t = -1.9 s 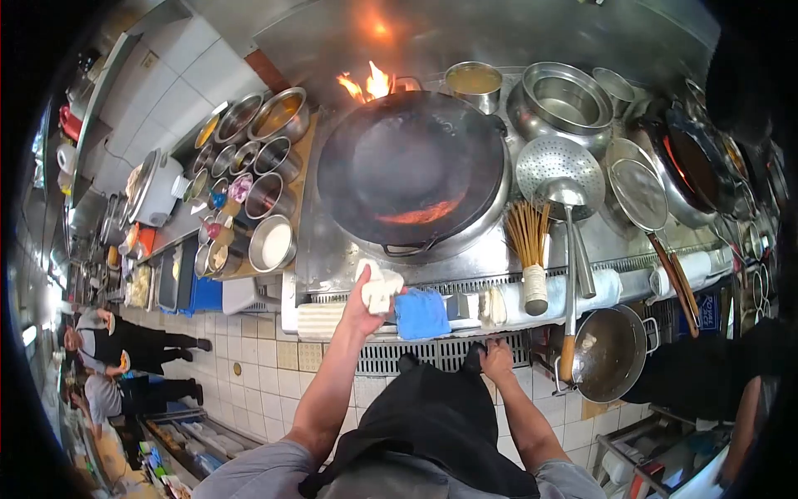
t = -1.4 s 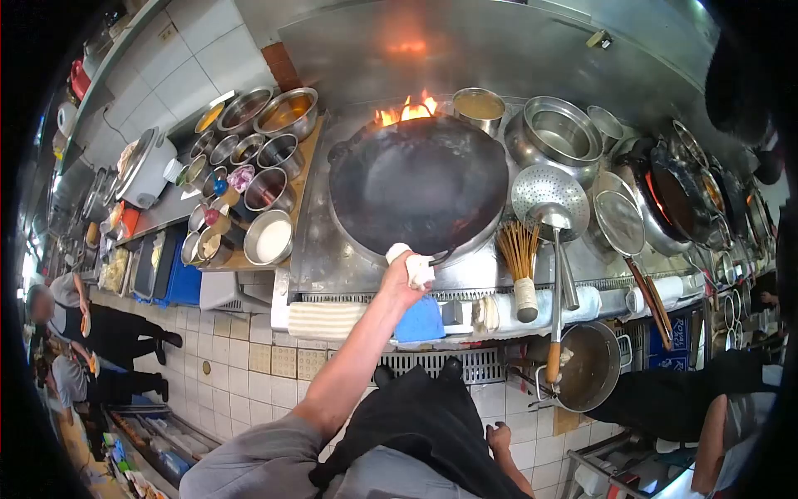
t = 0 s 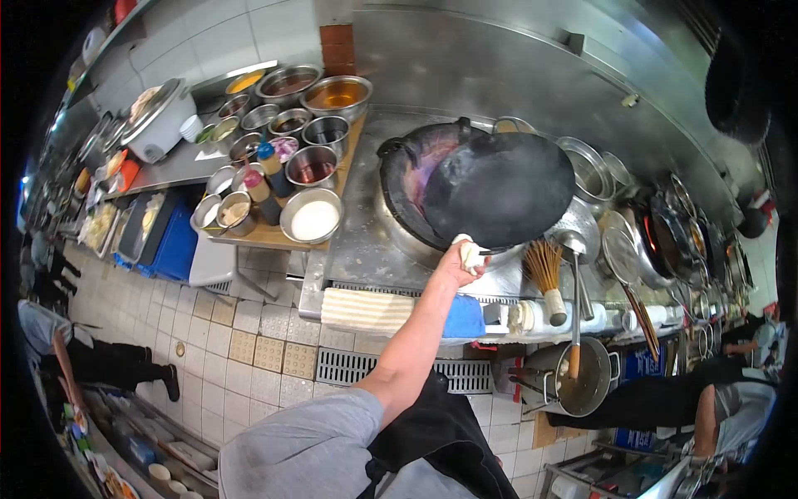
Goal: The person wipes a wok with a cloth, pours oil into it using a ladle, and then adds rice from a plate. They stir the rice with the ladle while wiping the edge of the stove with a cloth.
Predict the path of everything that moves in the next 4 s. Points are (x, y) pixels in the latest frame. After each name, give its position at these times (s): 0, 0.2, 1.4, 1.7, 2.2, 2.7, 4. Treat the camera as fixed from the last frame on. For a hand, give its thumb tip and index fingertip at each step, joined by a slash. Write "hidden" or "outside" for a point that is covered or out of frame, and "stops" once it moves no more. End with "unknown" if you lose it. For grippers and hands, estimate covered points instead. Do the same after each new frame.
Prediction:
black wok: (499, 190) (499, 191) (423, 159) (428, 150) (430, 152) (427, 169) (470, 214)
small white cloth: (469, 253) (469, 254) (425, 237) (428, 229) (432, 230) (421, 221) (465, 244)
left hand: (470, 240)/(474, 243) (471, 240)/(478, 245) (431, 233)/(417, 229) (438, 231)/(416, 227) (440, 230)/(420, 227) (431, 220)/(406, 220) (465, 224)/(476, 241)
right hand: (481, 451)/(486, 453) (485, 449)/(489, 451) (473, 462)/(476, 463) (488, 452)/(491, 452) (489, 447)/(492, 448) (489, 426)/(492, 426) (494, 358)/(507, 345)

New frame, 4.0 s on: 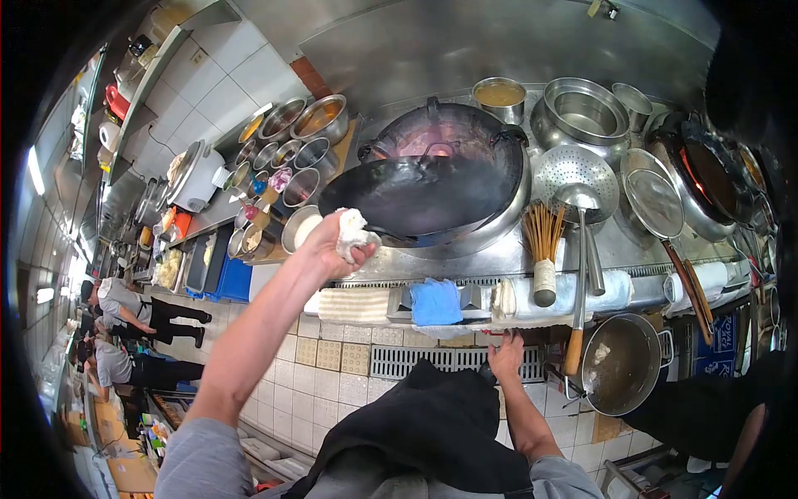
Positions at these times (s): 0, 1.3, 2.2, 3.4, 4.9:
black wok: (416, 196) (439, 174) (430, 168) stops
small white cloth: (355, 233) (407, 241) (355, 287) hidden (357, 294)
long metal ladle with wooden handle: (582, 274) (582, 274) (359, 149) (275, 124) (398, 234)
left hand: (353, 214)/(366, 227) (410, 231)/(413, 233) (355, 298)/(347, 278) (274, 365)/(278, 367) (323, 441)/(321, 435)
right hand: (492, 346)/(508, 330) (491, 360)/(507, 331) (334, 232)/(342, 217) (253, 132)/(248, 136) (372, 265)/(365, 272)

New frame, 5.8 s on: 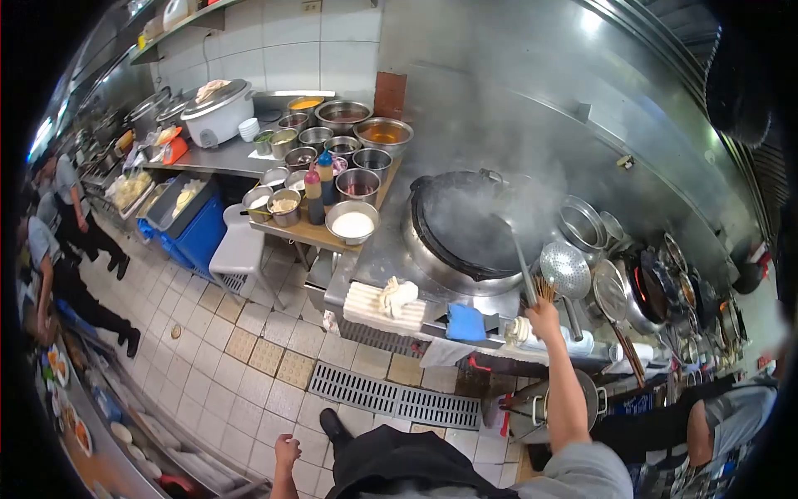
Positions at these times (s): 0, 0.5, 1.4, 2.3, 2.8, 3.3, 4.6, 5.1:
long metal ladle with wooden handle: (521, 259) (569, 322) (566, 331) (568, 323) (462, 184) (322, 110) (448, 211) (486, 261)
left hand: (298, 446)/(292, 439) (370, 489)/(362, 483) outside outside (224, 443)/(222, 439) (212, 413)/(212, 414) (222, 429)/(224, 427) (227, 432)/(230, 429)
right hand: (534, 312)/(535, 306) (571, 361)/(574, 358) (542, 459)/(535, 466) (566, 354)/(564, 360) (400, 244)/(412, 235) (300, 118)/(300, 122) (410, 215)/(411, 221) (465, 294)/(465, 297)

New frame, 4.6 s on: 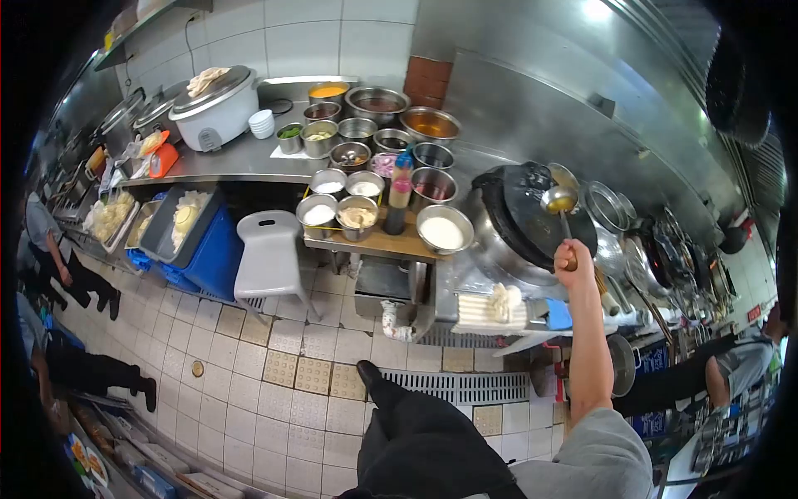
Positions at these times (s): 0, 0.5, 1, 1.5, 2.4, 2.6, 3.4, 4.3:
long metal ladle with wooden handle: (565, 225) (589, 265) (611, 278) (613, 279) (622, 308) stops
left hand: (332, 482)/(330, 478) (341, 483)/(340, 478) (420, 479)/(416, 475) (493, 463)/(482, 460) (496, 470)/(490, 468) (503, 482)/(506, 480) (533, 495)/(531, 498) (520, 497)/(519, 498)
right hand: (567, 240)/(570, 245) (601, 300)/(601, 302) (652, 314)/(649, 296) (644, 313)/(642, 311) (633, 338)/(637, 328) (617, 337)/(615, 337) (556, 353)/(558, 348) (555, 357)/(556, 350)

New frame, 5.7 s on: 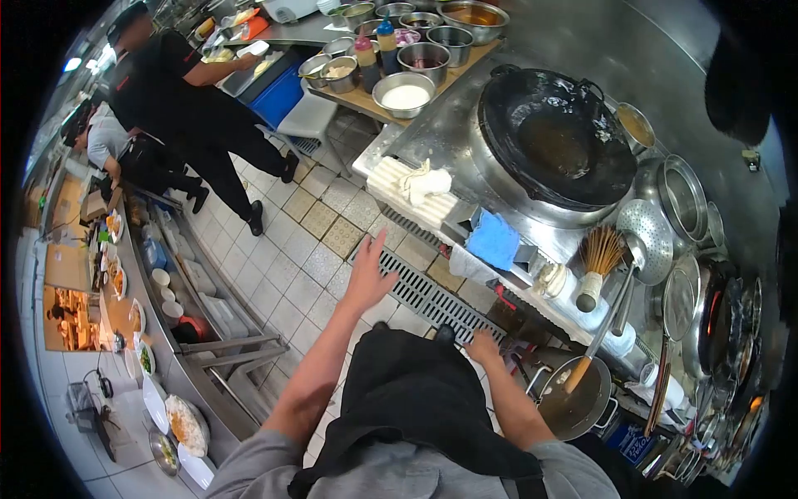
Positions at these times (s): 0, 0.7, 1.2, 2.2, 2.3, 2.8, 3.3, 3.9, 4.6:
black wok: (559, 137) (559, 137) (560, 135) (569, 138) (553, 129) (512, 112) (556, 158) (572, 147) (520, 118)
small white cloth: (425, 183) (434, 168) (518, 179) (523, 196) (513, 188) (468, 157) (513, 200) (529, 201) (474, 149)
left hand: (393, 273)/(383, 231) (433, 177)/(432, 164) (523, 152)/(531, 178) (536, 195)/(535, 194) (525, 187)/(524, 185) (483, 154)/(483, 156) (526, 188)/(529, 198) (543, 196)/(545, 200) (491, 145)/(491, 147)
right hand: (466, 344)/(479, 329) (444, 420)/(446, 428) (462, 404)/(464, 407) (439, 434)/(442, 435) (426, 429)/(429, 430) (446, 414)/(446, 414) (446, 420)/(447, 419) (436, 428)/(431, 431) (452, 421)/(453, 418)

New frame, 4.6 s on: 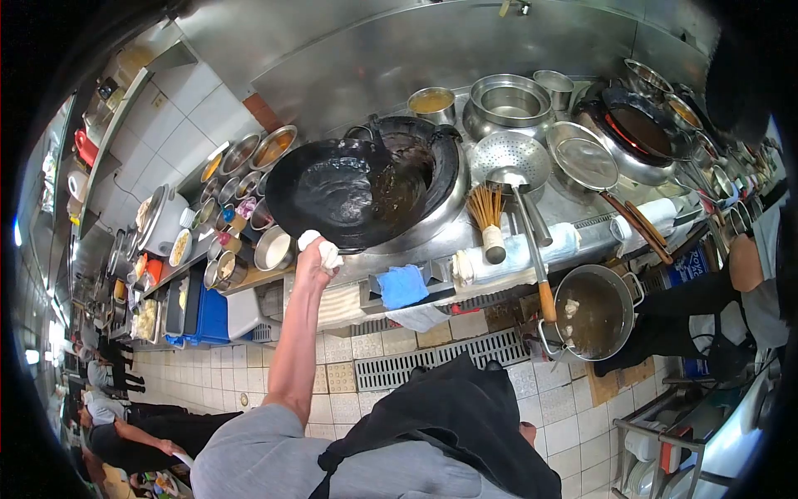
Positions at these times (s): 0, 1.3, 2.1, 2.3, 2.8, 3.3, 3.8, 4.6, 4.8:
black wok: (345, 195) (415, 176) (384, 170) (368, 178) (354, 195) (377, 181) (389, 171) stops
small white cloth: (322, 249) (401, 253) (376, 249) (360, 257) (331, 256) (360, 243) (366, 234) stops
left hand: (323, 239)/(324, 241) (397, 236)/(411, 237) (376, 241)/(381, 240) (365, 250)/(366, 248) (335, 248)/(335, 249) (359, 230)/(363, 233) (369, 223)/(370, 225) stops
right hand: (518, 424)/(519, 421) (523, 438)/(522, 443) (533, 428)/(534, 428) (528, 428)/(529, 428) (522, 414)/(523, 413) (505, 349)/(508, 356) (475, 305)/(472, 308) stops

